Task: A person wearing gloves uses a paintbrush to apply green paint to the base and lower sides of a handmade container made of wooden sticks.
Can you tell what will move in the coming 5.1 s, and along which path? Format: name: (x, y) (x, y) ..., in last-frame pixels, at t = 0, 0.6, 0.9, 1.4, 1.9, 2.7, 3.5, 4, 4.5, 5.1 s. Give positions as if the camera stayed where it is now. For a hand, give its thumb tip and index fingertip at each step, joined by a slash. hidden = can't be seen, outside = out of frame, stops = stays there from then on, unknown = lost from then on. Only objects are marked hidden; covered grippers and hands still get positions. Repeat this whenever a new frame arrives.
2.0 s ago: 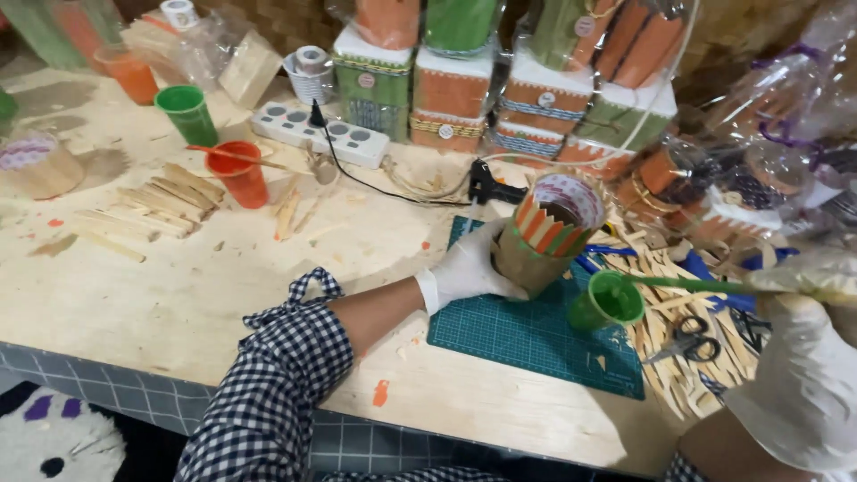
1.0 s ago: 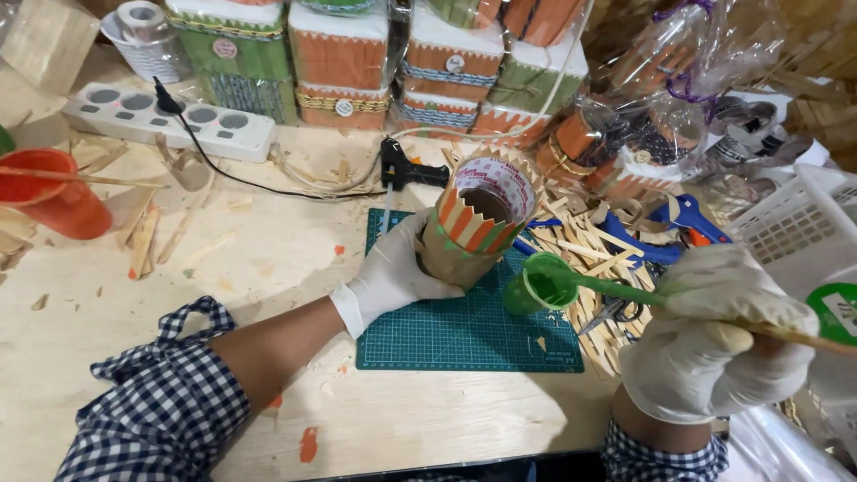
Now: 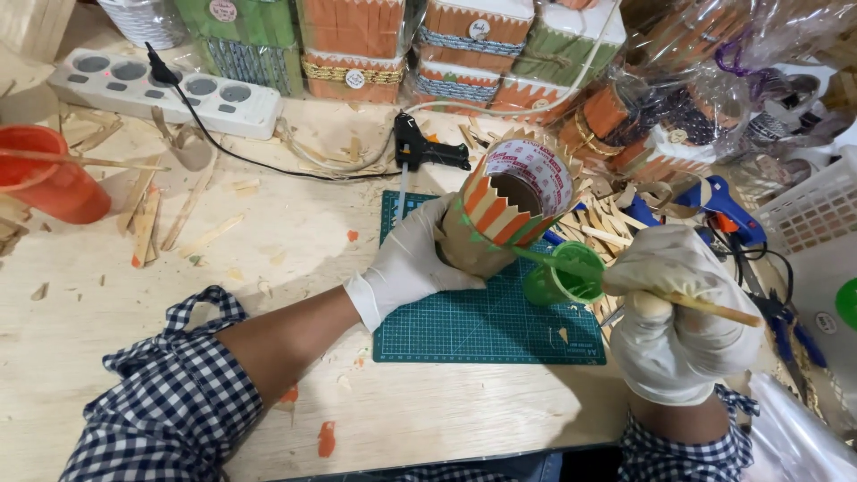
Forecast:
green-stained paintbrush: (632, 284) (632, 287) (628, 291) (623, 292) (616, 302) (598, 298) (611, 318) (604, 313) (605, 318) (649, 341)
right hand: (642, 294)/(609, 275) (650, 303)/(602, 284) (630, 304)/(604, 300) (625, 309)/(602, 303) (612, 318)/(592, 299) (596, 319)/(580, 294) (608, 331)/(588, 306) (601, 331)/(583, 298) (603, 328)/(585, 310) (658, 380)/(628, 331)

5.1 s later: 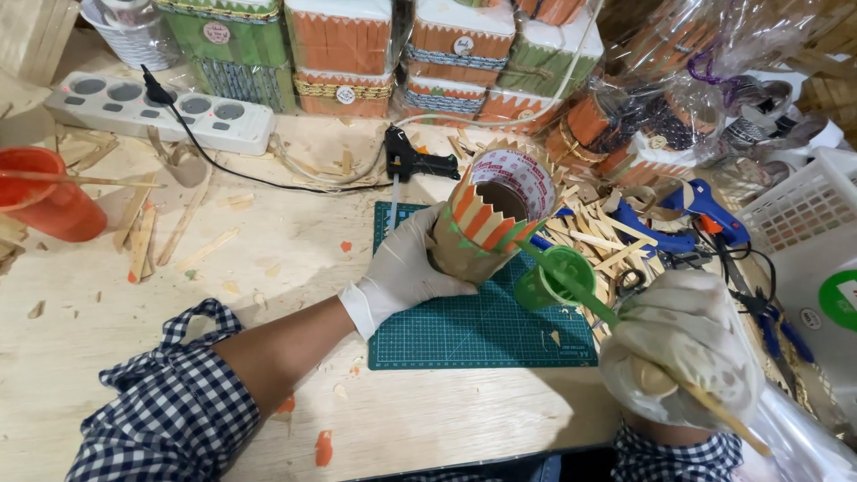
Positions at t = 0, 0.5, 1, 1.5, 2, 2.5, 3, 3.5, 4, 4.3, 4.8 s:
green-stained paintbrush: (632, 337) (635, 333) (648, 325) (666, 320) outside (760, 215) (671, 219) (655, 232) (696, 233) (728, 249) (720, 253)
left hand: (479, 289)/(467, 206) (479, 287)/(469, 208) (480, 288)/(469, 209) (479, 289)/(470, 207) (478, 286)/(472, 212) (491, 279)/(461, 193) (484, 275)/(455, 195) (485, 276)/(462, 198) (485, 276)/(463, 198) (479, 277)/(451, 193) (481, 278)/(461, 195)
right hand: (641, 374)/(613, 329) (651, 376)/(619, 332) (668, 369)/(631, 327) (710, 381)/(658, 326) outside (792, 195)/(775, 199) (670, 220)/(670, 220) (662, 229)/(690, 234) (710, 233)/(746, 255) (748, 251)/(774, 274) (743, 257)/(744, 254)

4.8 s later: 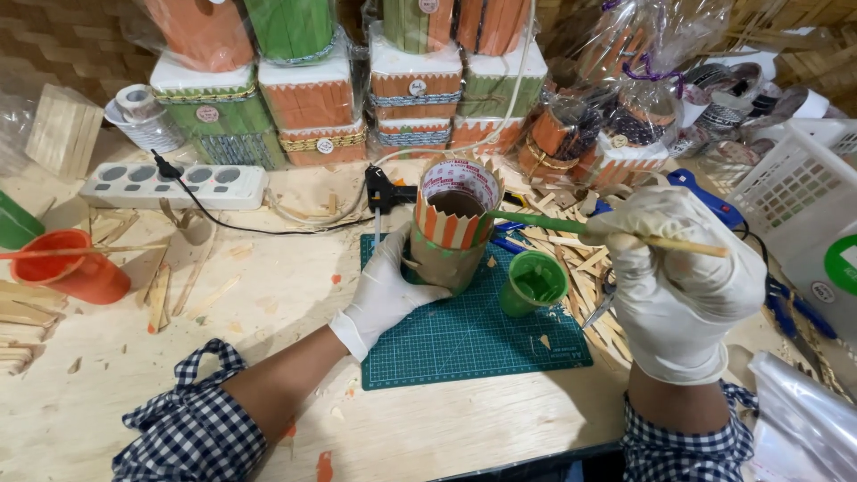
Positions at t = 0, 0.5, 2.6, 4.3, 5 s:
green-stained paintbrush: (603, 232) (590, 237) (588, 248) (663, 243) (587, 286)
left hand: (453, 290)/(427, 217) (454, 290)/(426, 217) (458, 291)/(439, 230) (458, 291)/(442, 242) (436, 246)/(448, 219)
right hand: (619, 231)/(623, 229) (603, 236)/(598, 241) (592, 253)/(594, 234) (713, 236)/(713, 213) (641, 318)/(641, 304)

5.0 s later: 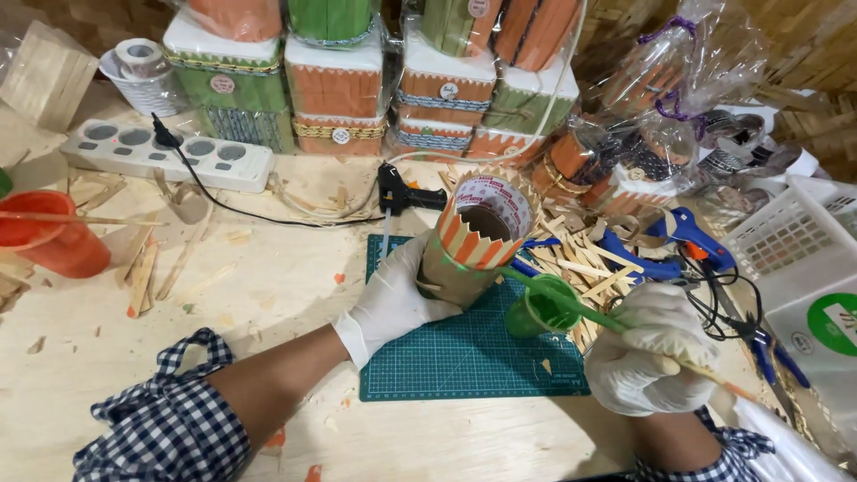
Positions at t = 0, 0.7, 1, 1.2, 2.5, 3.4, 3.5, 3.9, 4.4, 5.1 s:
green-stained paintbrush: (619, 327) (608, 330) (609, 341) (598, 333) (584, 341) (578, 335) (581, 334) (586, 326) (591, 327) (601, 327)
left hand: (451, 260)/(464, 232) (442, 230)/(462, 227) (467, 306)/(457, 237) (456, 280)/(456, 231) (442, 231)/(456, 224) (459, 268)/(455, 224) (446, 234)/(459, 224) (446, 222)/(467, 224) stops
right hand: (671, 367)/(679, 354) (652, 379)/(607, 341) (654, 388)/(612, 354) (627, 354)/(595, 341) (604, 366)/(576, 332) (564, 370)/(549, 343) (563, 372)/(548, 345) (603, 373)/(578, 336) (612, 374)/(585, 336) (634, 378)/(596, 338)

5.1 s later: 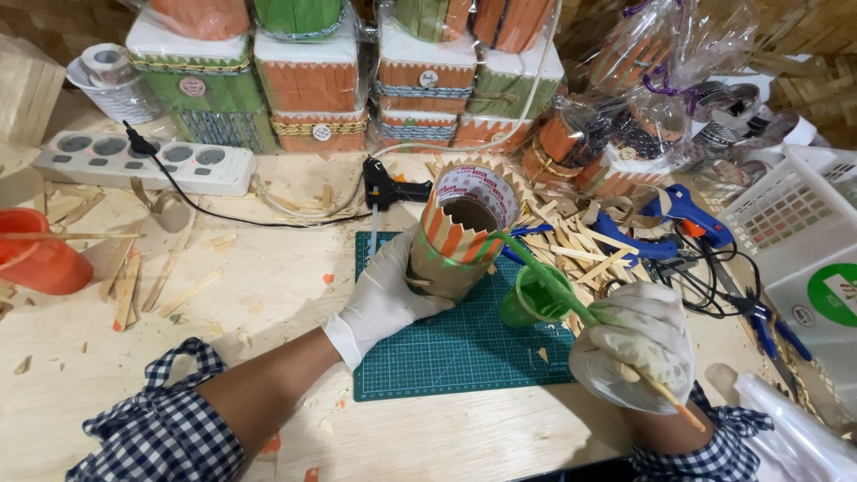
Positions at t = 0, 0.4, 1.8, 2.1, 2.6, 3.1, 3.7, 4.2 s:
green-stained paintbrush: (595, 324) (604, 339) (611, 332) (593, 335) (574, 337) (574, 342) (568, 347) (577, 347)
left hand: (430, 221)/(464, 225) (431, 222)/(464, 225) (429, 222)/(456, 224) (438, 256)/(436, 227) (430, 243)/(436, 226) (426, 229)/(441, 224) stops
right hand: (629, 377)/(590, 335) (624, 382)/(601, 356) (650, 386)/(617, 356) (638, 374)/(588, 347) (586, 361)/(571, 347) (575, 360)/(568, 353) (566, 364)/(561, 357) (568, 367)/(570, 356)

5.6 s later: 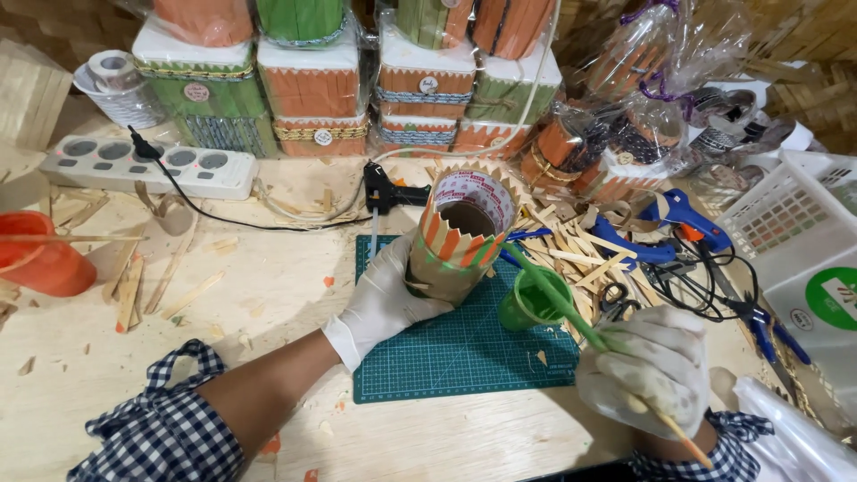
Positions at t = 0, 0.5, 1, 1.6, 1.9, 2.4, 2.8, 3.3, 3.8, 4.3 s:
striped wooden stick container: (462, 237) (458, 242) (441, 249) (441, 249) (443, 250) (446, 249) (463, 247) stops
green-stained paintbrush: (600, 347) (663, 285) (607, 271) (593, 292) (603, 276) (611, 256) (656, 267) (610, 290) (583, 282) (582, 280)
left hand: (429, 229)/(454, 228) (461, 316)/(442, 234) (449, 310)/(429, 243) (451, 311)/(431, 238) (450, 313)/(429, 238) (437, 316)/(427, 234) (459, 311)/(446, 233) (452, 321)/(443, 241) stops
right hand: (609, 359)/(596, 364) (706, 284)/(679, 280) (616, 274)/(597, 271) (624, 308)/(583, 294) (618, 278)/(596, 285) (626, 237)/(615, 248) (715, 248)/(685, 244) (634, 291)/(647, 270) (648, 265)/(663, 261) (646, 261)/(656, 260)

